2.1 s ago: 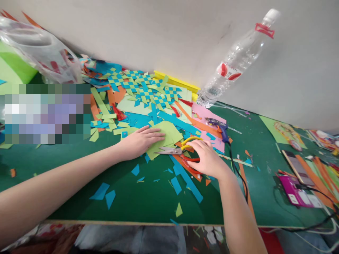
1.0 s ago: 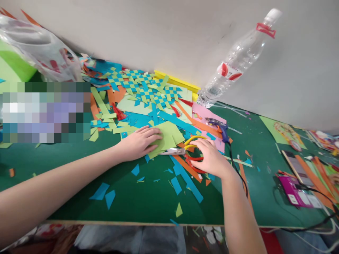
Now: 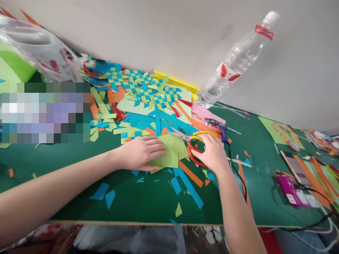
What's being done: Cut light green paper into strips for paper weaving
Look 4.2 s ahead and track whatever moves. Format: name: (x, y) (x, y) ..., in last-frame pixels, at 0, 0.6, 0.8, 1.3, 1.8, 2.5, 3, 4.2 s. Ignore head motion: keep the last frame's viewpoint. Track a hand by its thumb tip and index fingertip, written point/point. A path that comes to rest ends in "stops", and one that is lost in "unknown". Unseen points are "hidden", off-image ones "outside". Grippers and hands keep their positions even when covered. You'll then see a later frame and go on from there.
narrow light green paper piece: (164, 162) (156, 155) (153, 151) (151, 146) (156, 125) (153, 127) (151, 120) (152, 118)
left hand: (159, 168)/(168, 156) (157, 162)/(168, 163) (157, 163)/(169, 164) (148, 164)/(166, 168) (151, 142)/(154, 146) (154, 139)/(160, 135) (152, 136)/(156, 128) (154, 139)/(160, 133)

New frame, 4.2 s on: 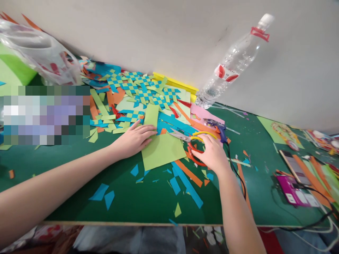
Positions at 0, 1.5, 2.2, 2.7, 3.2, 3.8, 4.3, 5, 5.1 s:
red and yellow handled scissors: (189, 140) (196, 138) (196, 137) (197, 137) (203, 137) (205, 140) (211, 144) (214, 145) (214, 145)
wide light green paper piece: (163, 151) (163, 154) (162, 142) (150, 126) (139, 115) (134, 114) stops
narrow light green paper piece: (151, 119) (152, 123) (157, 125) (148, 146) (155, 122) (149, 119) stops
left hand: (153, 139)/(159, 134) (156, 146)/(160, 135) (150, 137)/(160, 131) (147, 130)/(153, 119) (154, 139)/(156, 134) (151, 135)/(154, 133) (157, 145)/(163, 140) (156, 141)/(159, 134) (155, 140)/(158, 133)
right hand: (194, 148)/(195, 137) (197, 145)/(202, 137) (197, 145)/(202, 138) (197, 145)/(203, 138) (202, 144)/(213, 141) (202, 145)/(213, 143) (191, 143)/(194, 136) (182, 145)/(186, 135) (182, 145)/(186, 135)

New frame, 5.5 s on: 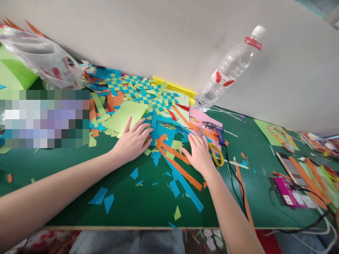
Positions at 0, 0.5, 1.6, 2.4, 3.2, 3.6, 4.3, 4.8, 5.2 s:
wide light green paper piece: (127, 116) (132, 113) (128, 100) (132, 106) stops
narrow light green paper piece: (145, 123) (141, 123) (112, 92) (117, 107) stops
narrow blue paper strip: hidden hidden hidden hidden (145, 128) (143, 130) (144, 128) (140, 128) (136, 127)
left hand: (151, 139)/(154, 131) (143, 135)/(142, 120) (101, 100)/(106, 91) (146, 133)/(150, 120) (143, 131)/(145, 132) (141, 127)/(144, 126) (144, 131)/(148, 126) (145, 132)/(150, 127) (146, 132)/(149, 124)
right hand: (182, 147)/(187, 135) (185, 146)/(189, 134) (186, 146)/(189, 135) (194, 143)/(188, 140) (192, 144)/(186, 142) stops

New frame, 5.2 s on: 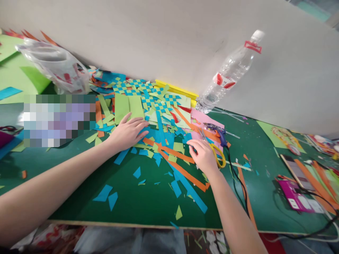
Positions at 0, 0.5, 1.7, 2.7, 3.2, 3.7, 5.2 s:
narrow blue paper strip: (140, 128) (135, 128) (118, 98) (114, 100) stops
wide blue paper strip: (156, 135) (156, 135) (156, 135) (168, 148) (168, 145) (167, 145) (169, 148)
left hand: (149, 133)/(151, 125) (154, 154)/(163, 144) (124, 109)/(117, 98) (152, 141)/(163, 134) (154, 144)/(159, 135) (154, 144)/(156, 139) (152, 143)/(158, 144)
right hand: (192, 146)/(186, 144) (191, 146)/(186, 144) (192, 146)/(186, 145) (185, 151)/(181, 151) (187, 148)/(183, 146) (185, 150)/(181, 148) (179, 155)/(177, 146)

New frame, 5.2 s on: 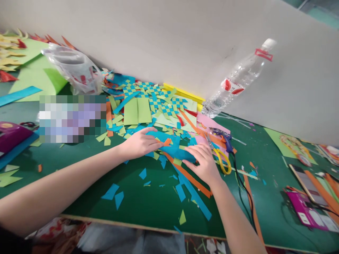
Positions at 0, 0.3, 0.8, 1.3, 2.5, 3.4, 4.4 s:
wide blue paper strip: (175, 151) (175, 151) (174, 154) (176, 154) (173, 152) (174, 150) (171, 143)
left hand: (159, 145)/(165, 146) (159, 147)/(165, 147) (163, 154)/(167, 149) (162, 151)/(164, 147) (160, 150)/(161, 150) (159, 147)/(162, 148) (159, 139)/(156, 137)
right hand: (184, 159)/(183, 149) (183, 160)/(183, 148) (188, 156)/(184, 155) (185, 160)/(183, 151) (189, 156)/(183, 154) (191, 153)/(187, 153) (195, 151)/(193, 154)

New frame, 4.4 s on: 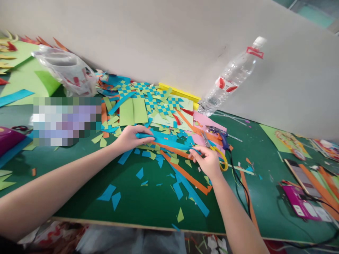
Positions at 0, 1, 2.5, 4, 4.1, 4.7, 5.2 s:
wide blue paper strip: (167, 142) (167, 140) (173, 153) (171, 150) stops
left hand: (155, 139)/(152, 137) (151, 132)/(152, 130) (157, 149)/(166, 148) (158, 150)/(164, 148) (159, 151)/(164, 147) (157, 148)/(159, 149) (158, 145)/(157, 145)
right hand: (191, 150)/(189, 152) (189, 150)/(189, 154) (183, 158)/(181, 153) (185, 154)/(184, 155) (185, 154)/(184, 155) (185, 154)/(183, 153) (185, 157)/(181, 155)

